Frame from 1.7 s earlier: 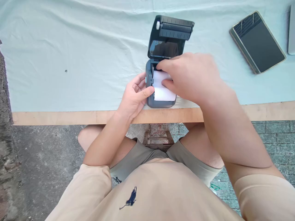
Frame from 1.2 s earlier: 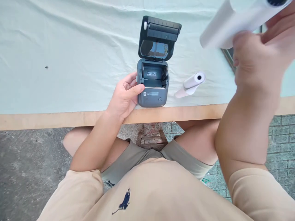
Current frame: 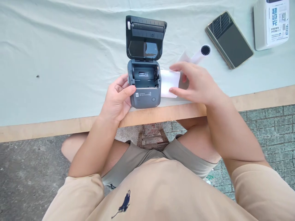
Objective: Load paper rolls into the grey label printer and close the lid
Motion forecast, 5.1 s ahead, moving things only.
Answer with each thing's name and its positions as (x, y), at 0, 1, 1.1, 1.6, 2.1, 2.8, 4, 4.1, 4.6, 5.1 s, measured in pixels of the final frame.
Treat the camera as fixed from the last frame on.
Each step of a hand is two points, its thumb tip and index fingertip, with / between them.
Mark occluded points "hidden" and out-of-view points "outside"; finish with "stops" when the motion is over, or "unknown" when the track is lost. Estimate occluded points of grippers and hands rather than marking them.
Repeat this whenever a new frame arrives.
paper roll with narrow core: (176, 82) (185, 73) (185, 72) (178, 78) (181, 83) (163, 88) (157, 107) (158, 108) (166, 100) (175, 100)
left hand: (138, 84)/(137, 75) (136, 85)/(136, 76) (136, 85)/(135, 76) (136, 82)/(135, 74) (142, 92)/(128, 69) (145, 99)/(128, 71) (149, 130)/(140, 100) (148, 131)/(139, 103) (147, 120)/(137, 114) (133, 117)/(123, 111)
right hand: (170, 89)/(169, 73) (174, 80)/(173, 64) (174, 78)/(173, 63) (167, 87)/(172, 76) (167, 96)/(179, 79) (158, 95)/(156, 83) (158, 119)/(155, 108) (158, 121)/(154, 109) (161, 112)/(164, 98) (165, 114)/(172, 101)

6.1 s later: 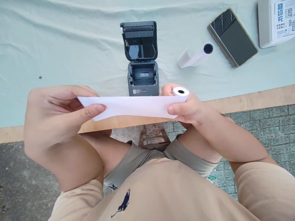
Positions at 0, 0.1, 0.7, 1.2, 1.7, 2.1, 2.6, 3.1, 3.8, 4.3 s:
paper roll with narrow core: (180, 100) (178, 101) (165, 110) (125, 105) (101, 93) (125, 113) (151, 123) (157, 123) (159, 121) (167, 95)
left hand: (118, 104)/(106, 100) (131, 97)/(118, 81) (152, 119)/(170, 113) unknown
right hand: (164, 114)/(173, 102) (160, 118)/(171, 104) (140, 127)/(138, 123) (142, 119)/(146, 115) (148, 136)/(147, 114) (182, 113)/(171, 92) (172, 104)/(167, 81) (163, 120)/(164, 77) (147, 125)/(147, 127) (158, 100)/(155, 89)

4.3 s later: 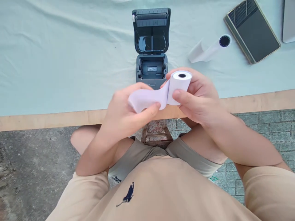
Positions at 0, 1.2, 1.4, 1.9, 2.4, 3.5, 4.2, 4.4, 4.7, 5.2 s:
paper roll with narrow core: (179, 87) (169, 88) (168, 92) (166, 99) (168, 85) (167, 105) (157, 96) (149, 92) (154, 98) (163, 89)
left hand: (165, 106)/(153, 105) (150, 98)/(144, 101) (147, 94)/(139, 95) (151, 101)/(139, 118) (153, 100)/(152, 115) (160, 103)/(157, 97) (155, 102)/(155, 90) (155, 102)/(146, 81) (164, 117)/(153, 85) (158, 113)/(151, 81)
right hand: (169, 91)/(165, 81) (161, 106)/(162, 77) (162, 106)/(160, 82) (159, 106)/(156, 82) (173, 91)/(162, 76) (159, 106)/(154, 110) (156, 96)/(150, 103) (156, 105)/(154, 91) (156, 114)/(154, 89) (158, 106)/(160, 73)

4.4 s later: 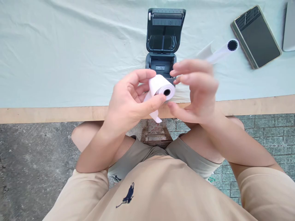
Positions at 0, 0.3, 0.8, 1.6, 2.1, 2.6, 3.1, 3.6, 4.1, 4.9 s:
paper roll with narrow core: (162, 88) (166, 94) (176, 86) (188, 85) (180, 99) (172, 86) (166, 63) (165, 65) (163, 66) (161, 67)
left hand: (168, 98)/(158, 78) (175, 114)/(165, 82) (172, 109)/(164, 78) (158, 95)/(160, 87) (172, 113)/(180, 104) (170, 97)/(170, 88) (166, 95)/(162, 84) (148, 90)/(143, 89) (138, 82)/(135, 85) (154, 79)/(144, 76)
right hand: (166, 102)/(170, 87) (168, 110)/(167, 86) (170, 102)/(174, 71) (190, 100)/(181, 57) (181, 117)/(173, 105) (176, 102)/(169, 82) (169, 71)/(169, 61) (170, 70)/(170, 61) (169, 71)/(168, 64) (166, 90)/(168, 86)

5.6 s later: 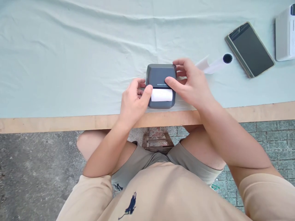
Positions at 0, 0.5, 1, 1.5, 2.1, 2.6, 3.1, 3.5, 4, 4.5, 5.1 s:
grey label printer: (161, 86) (161, 86) (167, 81) (164, 81) (164, 84) (161, 81) (161, 83) (157, 77) (159, 76) (162, 80) (160, 82)
paper roll with wide black core: (219, 63) (219, 63) (219, 63) (219, 63) (219, 63) (219, 63) (219, 63) (219, 63) (217, 62) (174, 90) (166, 77)
paper roll with narrow core: hidden hidden hidden hidden (162, 75) (162, 76) (162, 79) (207, 80) (192, 87) stops
left hand: (152, 85)/(148, 83) (152, 84)/(152, 83) (144, 74)/(158, 70) (143, 75)/(162, 73) (146, 77)/(164, 81) (145, 76)/(161, 79) (148, 77)/(162, 83) (142, 75)/(160, 77) (143, 75)/(161, 74) (146, 76)/(164, 81) (145, 77)/(161, 80)
right hand: (162, 81)/(168, 67) (161, 82)/(165, 75) (179, 75)/(172, 51) (173, 80)/(166, 52) (190, 46)/(205, 51) (170, 75)/(161, 74) (175, 79)/(166, 82) (199, 89)/(202, 81) (212, 71)/(224, 55) (174, 100)/(175, 91) (168, 84)/(165, 75)

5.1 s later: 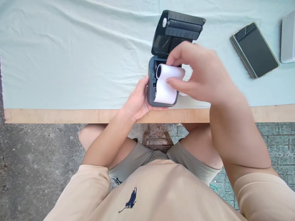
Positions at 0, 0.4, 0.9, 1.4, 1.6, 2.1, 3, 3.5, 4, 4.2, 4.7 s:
grey label printer: (164, 79) (164, 79) (164, 78) (164, 79) (165, 79) (162, 81) (163, 77) (164, 81) (162, 74) (159, 73) (162, 73)
paper roll with wide black core: (171, 72) (170, 71) (165, 75) (166, 75) hidden hidden (163, 73) (168, 79) (240, 48) (219, 64) (224, 63)
paper roll with narrow core: (183, 93) (183, 93) (183, 93) (183, 93) (183, 93) (183, 93) (183, 93) (183, 93) (183, 93) (183, 93) (203, 83)
left hand: (149, 73)/(164, 77) (150, 73)/(164, 76) (148, 72)/(164, 77) (165, 93)/(159, 78) (165, 93)/(160, 81) (148, 72)/(163, 76) (145, 70)/(164, 77) (150, 72)/(164, 79) (142, 67)/(163, 73) stops
right hand: (172, 80)/(170, 71) (172, 78)/(168, 69) (166, 88)/(165, 91) (204, 17)/(184, 16) (173, 65)/(166, 51) (164, 83)/(157, 62) (218, 17)/(212, 35) (173, 81)/(173, 79) (200, 68)/(196, 58) (212, 69)/(219, 60) (197, 91)/(202, 78)

